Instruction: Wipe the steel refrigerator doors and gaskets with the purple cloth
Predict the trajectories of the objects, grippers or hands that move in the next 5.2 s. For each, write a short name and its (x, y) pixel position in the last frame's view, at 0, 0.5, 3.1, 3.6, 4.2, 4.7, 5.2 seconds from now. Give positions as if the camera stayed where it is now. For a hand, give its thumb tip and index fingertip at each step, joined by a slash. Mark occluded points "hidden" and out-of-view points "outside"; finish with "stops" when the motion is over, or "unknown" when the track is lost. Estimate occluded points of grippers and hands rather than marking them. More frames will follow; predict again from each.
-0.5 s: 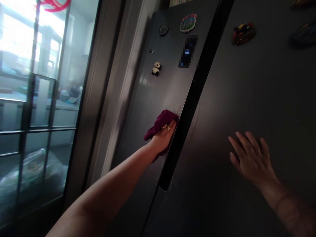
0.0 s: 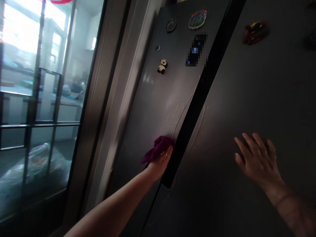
purple cloth: (158, 149) (145, 184) (122, 156) (129, 170) (141, 190) (138, 185) (137, 185)
left hand: (164, 160)/(175, 149) (147, 198)/(157, 181) (126, 149)/(121, 144) unknown

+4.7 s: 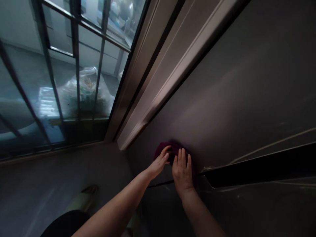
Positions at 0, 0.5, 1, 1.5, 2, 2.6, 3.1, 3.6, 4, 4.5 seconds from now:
purple cloth: (172, 153) (169, 152) (158, 176) (159, 133) (141, 171) (160, 141) (135, 152) (141, 181) (151, 158) (130, 151)
left hand: (168, 153)/(171, 147) (155, 161)/(157, 154) (135, 160)/(134, 157) (124, 158)/(124, 156) (123, 156)/(122, 155) (116, 156)/(117, 156) (115, 155)/(115, 156) (117, 155)/(116, 156) (113, 155)/(112, 157) (112, 155)/(110, 157)
right hand: (174, 165)/(173, 154) (172, 155)/(166, 145) (155, 180)/(150, 176) (162, 135)/(160, 128) (141, 170)/(137, 170) (166, 146)/(162, 137) (135, 155)/(133, 152) (141, 188)/(133, 185) (155, 166)/(149, 159) (133, 153)/(131, 151)

